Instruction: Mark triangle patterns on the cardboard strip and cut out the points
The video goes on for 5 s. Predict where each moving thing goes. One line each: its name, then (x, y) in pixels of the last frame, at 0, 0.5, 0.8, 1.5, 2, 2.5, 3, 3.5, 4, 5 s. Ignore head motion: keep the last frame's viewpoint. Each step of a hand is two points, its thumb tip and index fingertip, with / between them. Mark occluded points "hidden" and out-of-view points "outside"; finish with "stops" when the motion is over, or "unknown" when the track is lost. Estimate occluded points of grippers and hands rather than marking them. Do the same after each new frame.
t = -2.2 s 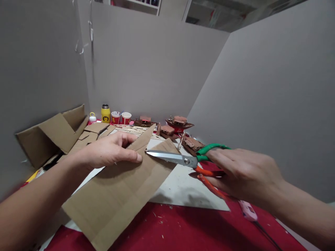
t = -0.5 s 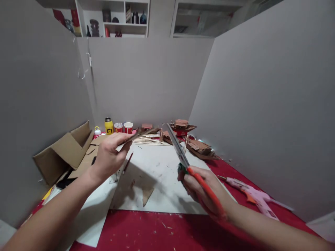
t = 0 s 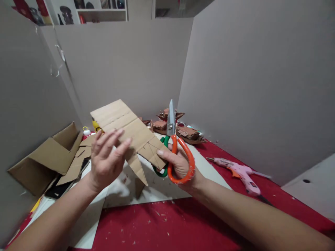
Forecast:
marked cardboard strip: (131, 132) (133, 131) (104, 114) (109, 119) (121, 125) (121, 126) (119, 126) (119, 127) (122, 130) (107, 118)
scissors with orange and green handles: (173, 139) (178, 139) (171, 148) (152, 170) (155, 171) stops
left hand: (126, 153)/(129, 141) (140, 151)/(136, 154) (117, 134)/(111, 137) (118, 138)/(111, 140) (125, 141)/(123, 139) (127, 142)/(122, 144) (127, 141)/(123, 141) (126, 142)/(123, 140) (126, 143)/(116, 147) (115, 138)/(101, 142)
right hand: (155, 150)/(155, 147) (162, 151)/(162, 153) (180, 152)/(161, 168) (149, 188)/(160, 184) (152, 184)/(162, 186) (152, 184)/(166, 186) (155, 181)/(163, 188) (154, 179)/(166, 186) (151, 184)/(165, 184) (153, 183)/(167, 179)

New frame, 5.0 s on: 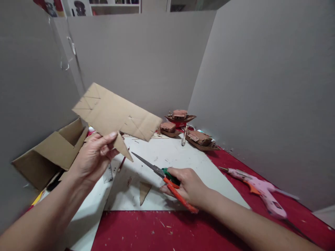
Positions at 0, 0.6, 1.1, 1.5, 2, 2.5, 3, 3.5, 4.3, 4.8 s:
marked cardboard strip: (116, 115) (141, 132) (156, 130) (150, 131) (143, 132) (88, 107) (100, 118) (107, 123) (110, 127) (112, 129)
scissors with orange and green handles: (163, 176) (195, 150) (203, 152) (200, 155) (194, 155) (166, 181) (164, 188) (164, 187) stops
left hand: (122, 138)/(108, 141) (148, 157)/(146, 149) (164, 174)/(160, 166) (165, 180)/(160, 179) (159, 167)/(155, 160) (125, 139)/(123, 139) (137, 149)/(135, 144) (141, 151)/(139, 151) (143, 154)/(140, 150) (142, 154)/(140, 154)
right hand: (159, 190)/(175, 187) (176, 163)/(175, 161) (179, 162)/(178, 157) (177, 169)/(177, 162) (175, 169)/(174, 163) (163, 197)/(159, 188) (157, 207)/(158, 197) (160, 204)/(158, 198) (163, 203)/(156, 198) (166, 201)/(158, 196)

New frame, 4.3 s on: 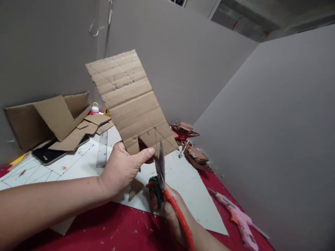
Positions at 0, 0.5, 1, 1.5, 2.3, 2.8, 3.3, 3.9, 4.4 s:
marked cardboard strip: (132, 108) (133, 110) (132, 111) (132, 110) (129, 109) (133, 112) (134, 112) (134, 116) (134, 119)
left hand: (159, 148)/(155, 144) (158, 148)/(154, 147) (156, 149)/(153, 146) (157, 150)/(153, 149) (154, 136)/(147, 133) (155, 142)/(150, 142) (156, 138)/(150, 133) (156, 141)/(149, 133) (155, 143)/(149, 133)
right hand: (164, 204)/(150, 196) (165, 203)/(151, 195) (164, 201)/(151, 197) (165, 201)/(152, 202) (158, 197)/(157, 209) (161, 201)/(154, 208) (163, 201)/(157, 212) (163, 199)/(162, 212) (163, 200)/(156, 209)

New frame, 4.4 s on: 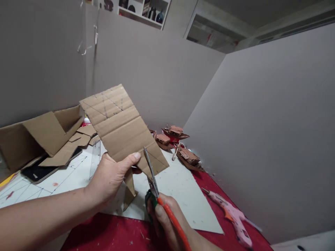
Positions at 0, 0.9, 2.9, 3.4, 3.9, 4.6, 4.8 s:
marked cardboard strip: (122, 130) (121, 129) (153, 153) (174, 145) (141, 104) (138, 99) (138, 102)
scissors with orange and green handles: (157, 195) (156, 195) (184, 174) (202, 171) (180, 182) (164, 185) (162, 185)
left hand: (142, 151)/(138, 142) (143, 152)/(139, 146) (151, 166)/(151, 166) (174, 201)/(167, 188) (151, 152)/(143, 146) (149, 147)/(144, 143) (148, 148)/(144, 143)
right hand: (154, 206)/(150, 216) (155, 206)/(155, 219) (163, 184)/(158, 181) (178, 174)/(167, 165) (179, 193)/(161, 183) (168, 200)/(154, 195) (169, 201)/(154, 198)

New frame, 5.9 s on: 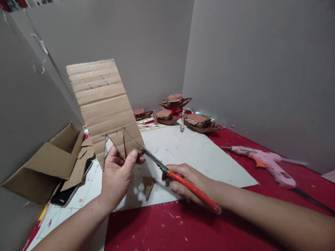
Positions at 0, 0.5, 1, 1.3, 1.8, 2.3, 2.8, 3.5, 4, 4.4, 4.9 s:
marked cardboard strip: (105, 110) (106, 111) (104, 110) (105, 110) (104, 110) (106, 111) (108, 116) (109, 121) (105, 118) (106, 123) (107, 125)
left hand: (139, 148)/(133, 147) (138, 149)/(134, 147) (138, 150)/(133, 148) (139, 150)/(133, 149) (141, 152)/(135, 151) (141, 152)/(136, 151) (141, 152)/(135, 149) (119, 139)/(114, 138) (123, 145)/(115, 145) (125, 145)/(119, 142) (123, 146)/(119, 141)
right hand: (166, 185)/(172, 186) (164, 187)/(175, 187) (176, 189)/(169, 192) (174, 192)/(168, 189) (167, 191)/(172, 189) (167, 190)/(175, 191) (166, 188)/(179, 192) (163, 190)/(178, 192) (171, 183)/(176, 193) (167, 185)/(179, 191) (165, 186)/(181, 191)

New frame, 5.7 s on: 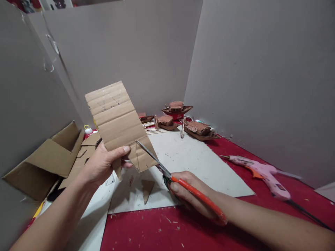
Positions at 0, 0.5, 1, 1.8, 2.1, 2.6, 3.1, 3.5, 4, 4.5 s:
marked cardboard strip: (119, 127) (116, 125) (118, 127) (117, 123) (118, 126) (118, 122) (120, 123) (97, 118) (105, 121) (97, 123)
scissors with orange and green handles: (168, 176) (169, 177) (169, 177) (169, 181) (172, 183) (169, 184) (172, 172) (171, 178) (166, 176) (165, 177)
left hand: (134, 149)/(129, 139) (130, 149)/(129, 139) (130, 149)/(128, 138) (124, 152)/(123, 146) (122, 156)/(121, 148) (118, 159)/(117, 155) (125, 151)/(122, 143) (110, 133)/(108, 131) (126, 141)/(119, 141) (126, 140)/(121, 141)
right hand: (168, 185)/(181, 195) (171, 188)/(181, 198) (172, 188)/(183, 199) (177, 193)/(183, 210) (179, 188)/(182, 217) (179, 197)/(182, 211) (172, 184)/(184, 188) (182, 195)/(179, 198) (173, 189)/(174, 199) (173, 188)/(177, 202)

